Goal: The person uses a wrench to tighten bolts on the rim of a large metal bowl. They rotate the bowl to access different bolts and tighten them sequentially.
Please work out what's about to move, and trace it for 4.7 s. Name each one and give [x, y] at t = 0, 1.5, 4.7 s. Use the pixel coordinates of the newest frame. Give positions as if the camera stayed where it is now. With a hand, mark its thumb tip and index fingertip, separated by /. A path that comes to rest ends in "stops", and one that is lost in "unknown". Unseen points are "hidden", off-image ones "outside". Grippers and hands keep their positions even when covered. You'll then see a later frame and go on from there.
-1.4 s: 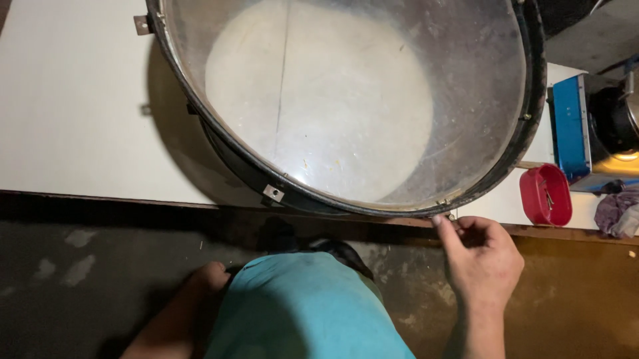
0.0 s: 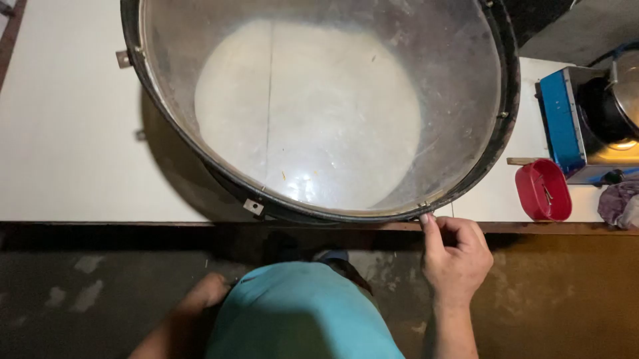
large metal bowl (drum) with clear top: [319, 80] [319, 80] [368, 59]
long metal bolt: [431, 218] [490, 233] hidden
left hand: [230, 285]/[229, 289] [229, 291]/[227, 288] [287, 164]/[213, 158]
right hand: [429, 215]/[435, 222] [510, 232]/[501, 233] [480, 74]/[475, 80]

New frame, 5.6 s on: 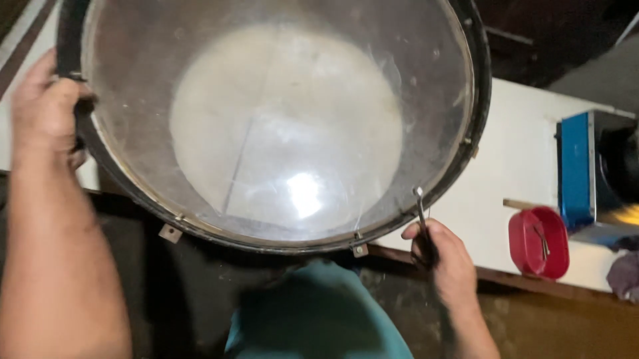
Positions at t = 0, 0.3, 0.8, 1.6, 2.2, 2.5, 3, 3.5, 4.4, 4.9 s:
large metal bowl (drum) with clear top: [275, 100] [271, 96] [280, 110] [296, 126] [304, 130] [292, 132] [290, 135] [292, 132] [301, 136] [299, 134]
small silver wrench: [423, 221] [386, 282] [355, 290] [350, 281] [379, 266] [356, 287] [383, 251] [350, 345] [334, 284] [381, 260]
left hand: [84, 91]/[59, 56] [283, 256]/[294, 220] [319, 247]/[354, 229] [347, 247]/[341, 241] [349, 251]/[363, 229] [347, 251]/[358, 227] [344, 251]/[360, 225] [341, 248]/[357, 228] [362, 224]/[328, 254] [344, 248]/[360, 231]
right hand: [427, 225]/[411, 242] [398, 291]/[387, 304] [359, 305]/[347, 317] [366, 310]/[342, 298] [409, 325]/[401, 264] [358, 297]/[351, 304] [388, 253]/[383, 254] [352, 318]/[346, 316] [341, 281]/[323, 282] [391, 282]/[389, 262]

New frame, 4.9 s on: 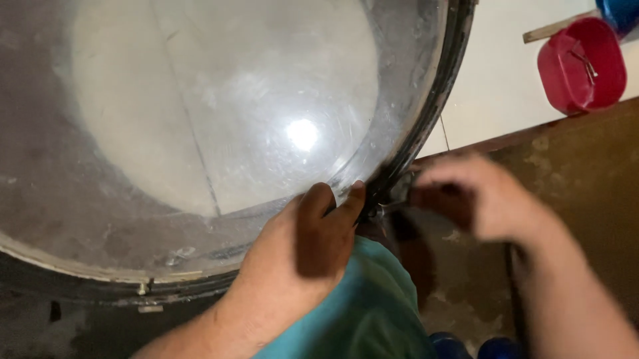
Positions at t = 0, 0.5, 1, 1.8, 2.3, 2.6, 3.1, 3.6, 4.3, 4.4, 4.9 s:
large metal bowl (drum) with clear top: [210, 115] [208, 122] [208, 132] [215, 132] [214, 142] [208, 145] [209, 139] [217, 141] [215, 144] [213, 141] [186, 136]
small silver wrench: [401, 202] [434, 288] [367, 269] [412, 188] [374, 270] [369, 279] [357, 274] [347, 269] [399, 191] [409, 186] [371, 274]
left hand: [349, 225]/[361, 190] [349, 219]/[355, 195] [338, 233]/[355, 200] [352, 227]/[356, 188] [346, 233]/[356, 188] [336, 235]/[354, 187] [351, 227]/[346, 219] [353, 188]/[332, 248] [353, 204]/[337, 223] [349, 212]/[341, 206] [328, 228]/[350, 193]
right hand: [423, 222]/[411, 201] [428, 277]/[419, 247] [369, 264]/[358, 266] [430, 190]/[426, 189] [380, 276]/[369, 271] [371, 279]/[363, 270] [360, 272]/[351, 270] [347, 265]/[340, 263] [411, 188]/[405, 181] [419, 185]/[414, 181] [369, 286]/[369, 282]

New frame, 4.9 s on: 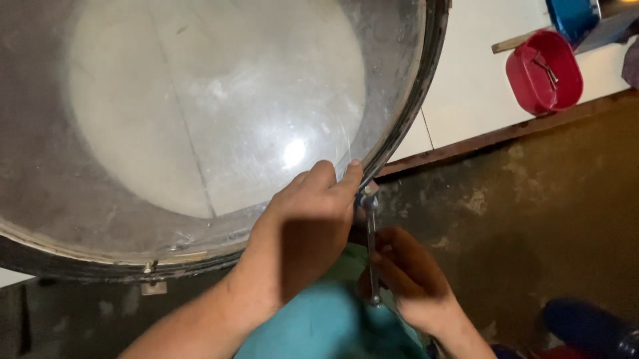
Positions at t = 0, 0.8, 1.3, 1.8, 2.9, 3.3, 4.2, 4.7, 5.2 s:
large metal bowl (drum) with clear top: [202, 110] [183, 109] [193, 109] [193, 104] [182, 106] [185, 101] [181, 106] [173, 110] [170, 108]
small silver wrench: [372, 249] [406, 185] [421, 202] [376, 243] [416, 185] [376, 237] [395, 209] [433, 182] [387, 240]
right hand: [372, 260]/[371, 258] [418, 186]/[414, 180] [432, 221]/[428, 211] [378, 250]/[374, 256] [438, 190]/[433, 185] [389, 248]/[379, 254] [408, 224]/[405, 221] [453, 186]/[451, 193] [391, 246]/[385, 261]

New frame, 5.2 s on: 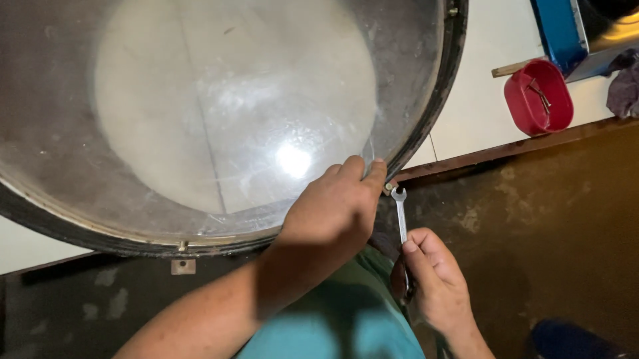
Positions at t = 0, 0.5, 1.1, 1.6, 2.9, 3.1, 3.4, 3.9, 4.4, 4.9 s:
large metal bowl (drum) with clear top: [218, 100] [218, 101] [220, 101] [215, 98] [217, 94] [218, 96] [218, 101] [212, 101] [209, 85] [209, 85]
small silver wrench: [403, 237] [398, 240] [386, 227] [414, 171] [397, 240] [401, 234] [431, 180] [424, 215] [380, 195] [378, 190]
left hand: [363, 195]/[380, 161] [363, 198]/[378, 162] [366, 197]/[380, 163] [364, 196]/[379, 163] [367, 194]/[379, 164] [366, 194]/[377, 164] [369, 193]/[379, 166] [369, 193]/[377, 167] [381, 225]/[383, 184] [377, 237]/[379, 189]
right hand: [408, 242]/[401, 257] [401, 242]/[389, 260] [395, 238]/[385, 250] [433, 160]/[430, 155] [384, 248]/[376, 253] [393, 245]/[387, 245] [434, 165]/[438, 170] [411, 203]/[417, 189] [397, 194]/[396, 184] [399, 193]/[400, 183]

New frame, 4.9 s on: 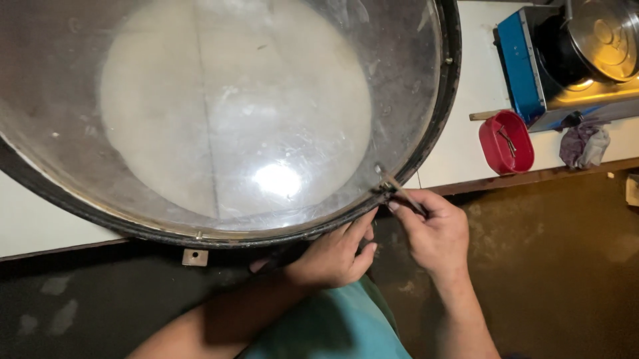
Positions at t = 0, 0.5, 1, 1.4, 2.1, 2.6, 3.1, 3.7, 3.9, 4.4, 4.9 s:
small silver wrench: [401, 191] [400, 192] [397, 193] [400, 194] [432, 213] [435, 186] [415, 171] [427, 174] stops
long metal bolt: [390, 201] [387, 200] [390, 204] [385, 201] [391, 199] [385, 202] [373, 201] [370, 197] [371, 197] [373, 197] [383, 199]
left hand: [374, 248]/[379, 203] [368, 254]/[372, 210] [365, 259]/[369, 212] [368, 264]/[373, 218] [376, 234]/[377, 205] [380, 220]/[375, 202] [375, 204]/[368, 203] [375, 198]/[364, 199] [370, 194]/[366, 199] [373, 198]/[370, 201] [381, 198]/[375, 199]
right hand: [397, 208]/[399, 199] [394, 202]/[396, 199] [396, 204]/[396, 195] [395, 201]/[396, 198] [406, 209]/[416, 191] [437, 194]/[432, 194] [423, 168]/[414, 157] [457, 202]/[454, 205] stops

